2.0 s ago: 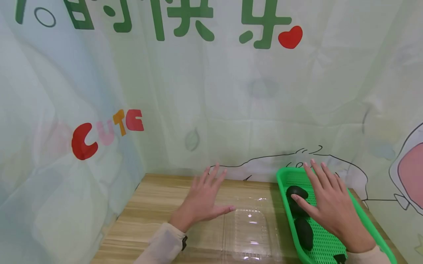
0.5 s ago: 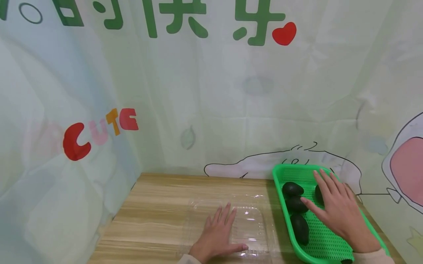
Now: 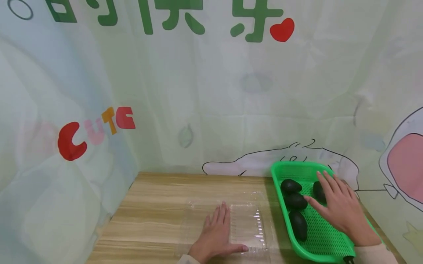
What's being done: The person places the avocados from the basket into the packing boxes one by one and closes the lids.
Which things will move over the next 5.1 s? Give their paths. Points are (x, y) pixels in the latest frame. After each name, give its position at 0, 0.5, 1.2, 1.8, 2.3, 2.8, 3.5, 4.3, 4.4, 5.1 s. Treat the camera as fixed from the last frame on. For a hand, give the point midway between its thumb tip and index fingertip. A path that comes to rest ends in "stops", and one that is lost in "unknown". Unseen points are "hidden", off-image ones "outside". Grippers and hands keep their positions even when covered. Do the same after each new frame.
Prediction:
right hand: (302, 184) (307, 180) (308, 182) (306, 184) (306, 188) (308, 192) (304, 193) (303, 195) (302, 194) (302, 198)

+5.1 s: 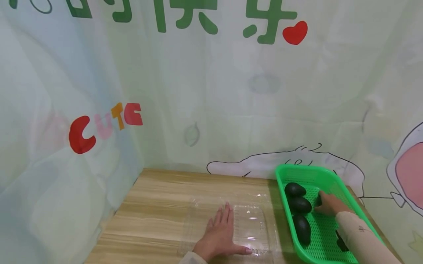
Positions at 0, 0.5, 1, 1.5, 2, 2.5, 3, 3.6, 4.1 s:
dark avocado: (320, 199) (324, 198) (330, 196) (334, 196) (339, 196) (338, 201) (338, 206) (341, 217) (336, 224)
right hand: (306, 201) (310, 199) (315, 195) (319, 193) (323, 193) (321, 194) (321, 197) (323, 207) (318, 213)

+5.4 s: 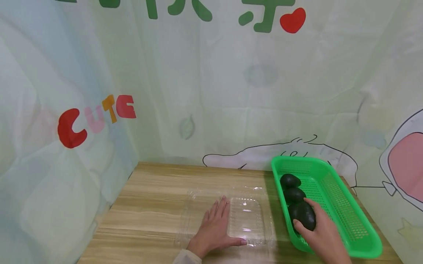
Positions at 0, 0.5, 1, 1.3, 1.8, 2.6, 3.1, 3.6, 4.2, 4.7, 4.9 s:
dark avocado: (304, 216) (287, 217) (269, 218) (257, 219) (247, 220) (238, 223) (237, 227) stops
right hand: (288, 207) (270, 208) (254, 210) (243, 212) (234, 215) (227, 218) (241, 210) (278, 186) (284, 171) (276, 175) (275, 178)

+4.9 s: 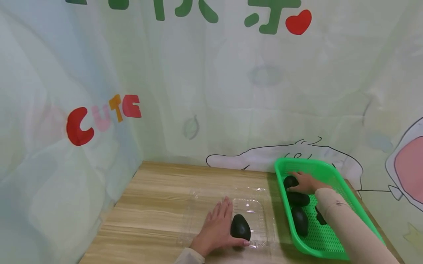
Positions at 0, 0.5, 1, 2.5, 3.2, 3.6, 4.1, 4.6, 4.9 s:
dark avocado: (290, 182) (289, 181) (288, 180) (309, 182) (300, 203) (277, 217) (256, 222) (256, 225) (256, 226)
right hand: (278, 180) (279, 180) (277, 180) (298, 181) (287, 198) (263, 212) (245, 217) stops

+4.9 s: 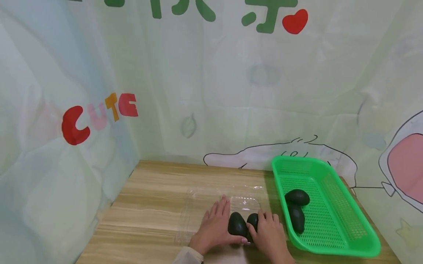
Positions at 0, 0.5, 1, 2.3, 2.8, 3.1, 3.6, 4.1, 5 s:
right hand: (245, 217) (252, 215) (285, 196) (287, 193) (284, 194) (281, 194) (281, 194) (281, 192) (286, 188)

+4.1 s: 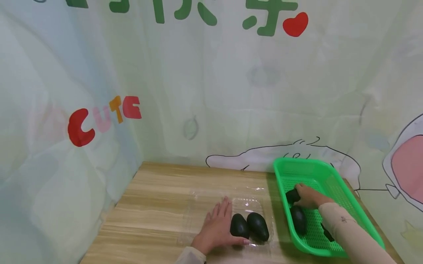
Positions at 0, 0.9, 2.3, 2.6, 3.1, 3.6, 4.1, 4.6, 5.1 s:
dark avocado: (293, 196) (297, 191) (298, 192) (285, 196) (261, 200) (246, 201) (243, 201) (239, 204) (239, 205)
right hand: (284, 194) (288, 190) (287, 192) (273, 196) (251, 198) (236, 200) (235, 200) (234, 205) (247, 200)

